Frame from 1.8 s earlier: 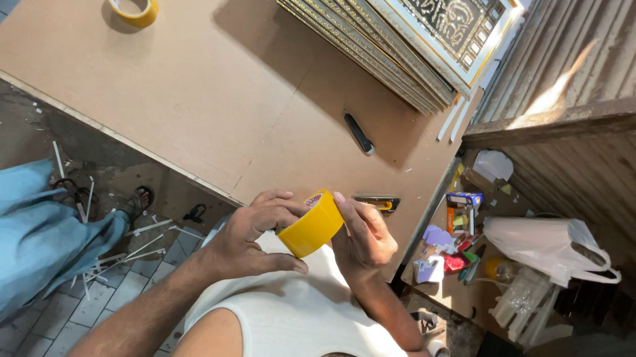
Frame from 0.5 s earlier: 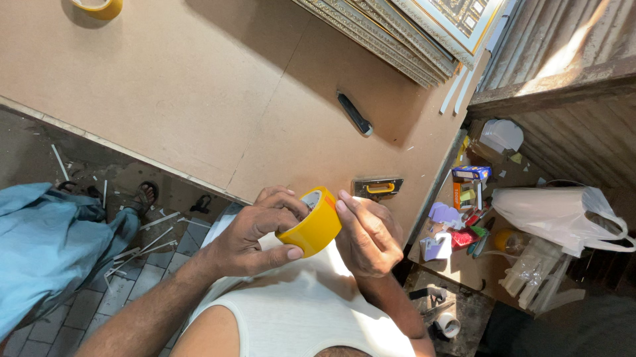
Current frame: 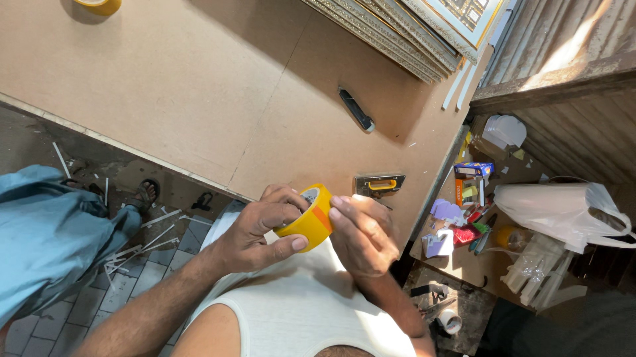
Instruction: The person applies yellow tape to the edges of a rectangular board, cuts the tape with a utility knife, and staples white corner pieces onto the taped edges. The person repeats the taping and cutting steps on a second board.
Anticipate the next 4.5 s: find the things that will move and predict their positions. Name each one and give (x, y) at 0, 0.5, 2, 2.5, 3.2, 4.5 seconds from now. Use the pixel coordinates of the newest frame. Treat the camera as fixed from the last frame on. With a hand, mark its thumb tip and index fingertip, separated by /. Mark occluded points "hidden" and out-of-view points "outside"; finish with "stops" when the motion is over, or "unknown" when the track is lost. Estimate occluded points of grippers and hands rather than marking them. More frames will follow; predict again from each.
yellow tape roll: (307, 217) (321, 225) (306, 237) (295, 240) (295, 232) (290, 226)
left hand: (304, 247)/(309, 234) (310, 268)/(313, 248) (306, 241)/(305, 235) (286, 206)/(282, 232) (283, 191)/(280, 222) (274, 171)/(273, 210)
right hand: (326, 209)/(336, 204) (342, 216)/(345, 208) (323, 262)/(323, 212) (321, 247)/(311, 237) (320, 243)/(318, 237) (318, 239)/(306, 226)

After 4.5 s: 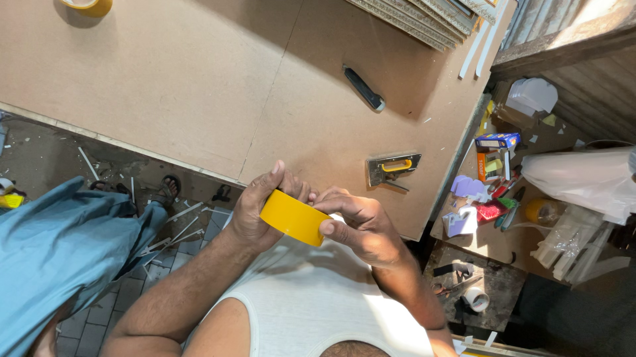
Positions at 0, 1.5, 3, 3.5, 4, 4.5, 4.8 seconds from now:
yellow tape roll: (295, 217) (297, 180) (222, 229) (20, 126) (17, 112) outside outside
left hand: (274, 161)/(277, 201) (326, 221)/(305, 204) (264, 247)/(242, 227) (56, 117)/(44, 116) (8, 88)/outside (8, 43)/outside (102, 7)/outside
right hand: (325, 228)/(312, 216) (313, 209)/(327, 199) (298, 221)/(295, 210) (298, 136)/(302, 132) (284, 106)/(290, 108) (264, 80)/(273, 84) (260, 86)/(271, 87)

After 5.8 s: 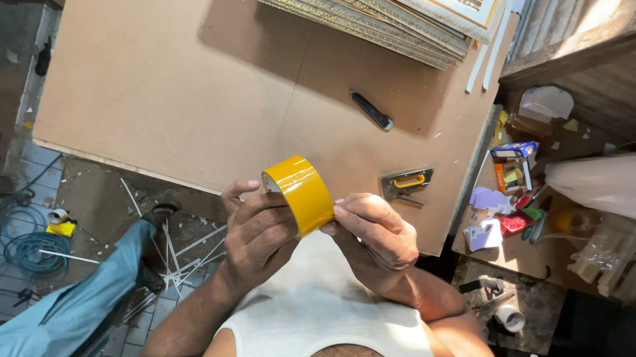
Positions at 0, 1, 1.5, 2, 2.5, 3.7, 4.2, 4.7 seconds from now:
yellow tape roll: (298, 195) (241, 247) (236, 260) (247, 255) (242, 262) (292, 222) (284, 240) (280, 236)
framed calligraphy picture with brown backing board: (452, 10) outside (375, 10) (294, 46) (184, 139) (190, 157) stops
left hand: (303, 223)/(297, 226) (246, 241)/(251, 238) (236, 252)/(237, 251) (239, 255)/(239, 251) (228, 270)/(232, 264) (286, 230)/(273, 217) (284, 244)/(278, 235) (275, 228)/(276, 229)
right hand: (321, 224)/(335, 209) outside (455, 85)/(442, 77) (389, 119)/(405, 94) (296, 180)/(283, 165) (281, 212)/(284, 209) (306, 146)/(310, 143) (298, 144)/(302, 142)

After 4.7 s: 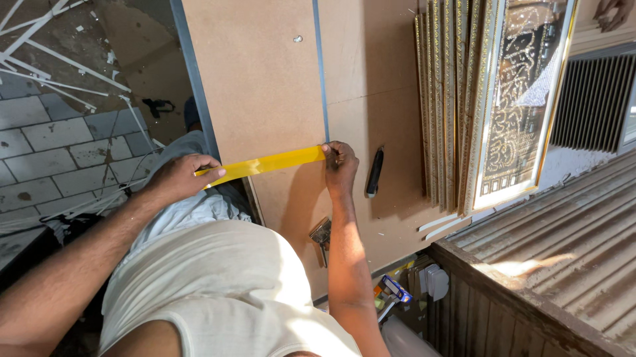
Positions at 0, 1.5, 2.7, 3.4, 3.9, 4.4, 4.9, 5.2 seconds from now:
yellow tape roll: (204, 177) (207, 170) (214, 159) (213, 157) (210, 156) (178, 145) (228, 116) (226, 120)
black utility knife: (375, 172) (375, 172) (254, 173) (247, 176) (258, 193) (315, 54) stops
left hand: (224, 173)/(219, 172) (226, 165)/(221, 165) (227, 149)/(226, 148) (228, 145)/(227, 143) (226, 143)/(226, 142) (203, 144)/(190, 122) (256, 155)/(256, 121) (243, 151)/(248, 128)
right hand: (323, 144)/(326, 146) (317, 163)/(348, 139) (240, 182)/(240, 152) (237, 183)/(236, 152) (249, 192)/(243, 168) (255, 130)/(246, 113) (265, 147)/(246, 133) (310, 136)/(297, 119)

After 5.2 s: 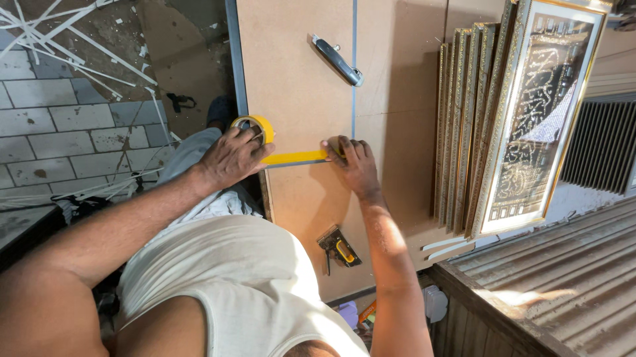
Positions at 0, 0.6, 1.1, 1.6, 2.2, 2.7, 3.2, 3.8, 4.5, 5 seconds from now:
yellow tape roll: (253, 133) (257, 134) (285, 161) (314, 176) (263, 110) outside outside outside outside outside
framed calligraphy picture with brown backing board: (296, 55) (296, 55) (300, 62) (310, 68) (304, 75) stops
left hand: (265, 163)/(273, 143) (266, 167)/(282, 143) (290, 190)/(305, 166) (317, 187)/(329, 171) (251, 121)/(307, 119) outside outside outside outside outside
right hand: (329, 155)/(319, 138) (285, 161)/(272, 144) (367, 156)/(387, 144) (314, 198)/(342, 192) (272, 134)/(273, 138) (289, 204)/(287, 207) (305, 195)/(304, 199) (304, 187)/(304, 195) outside (316, 152)/(350, 179)

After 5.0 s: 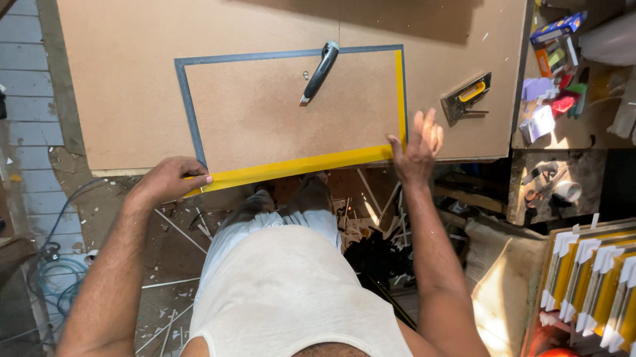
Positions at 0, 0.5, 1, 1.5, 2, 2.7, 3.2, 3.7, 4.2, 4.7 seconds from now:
yellow tape roll: (191, 183) (185, 182) (179, 187) (168, 188) (161, 175) (186, 159) (197, 162) (198, 165) (199, 168) (264, 129)
framed calligraphy picture with brown backing board: (296, 111) (296, 111) (296, 111) (296, 111) (296, 111) (296, 111) (296, 111) (296, 111) (290, 113) (295, 97)
black utility knife: (320, 72) (277, 101) (218, 185) (240, 163) (257, 112) stops
left hand: (214, 179)/(207, 179) (205, 178)/(196, 172) (191, 177)/(190, 172) (182, 179)/(180, 171) (188, 179)/(166, 163) (217, 179)/(208, 162) (219, 182)/(217, 164) (220, 182)/(216, 164) (216, 168)/(205, 147) (283, 142)/(279, 118)
right hand: (384, 126)/(420, 97) (269, 113)/(263, 94) (203, 202)/(201, 175) (217, 179)/(219, 155) (208, 182)/(187, 168) (351, 151)/(346, 132) (312, 152)/(303, 141) (309, 150)/(295, 143) (364, 142)/(375, 128) (287, 134)/(291, 132)

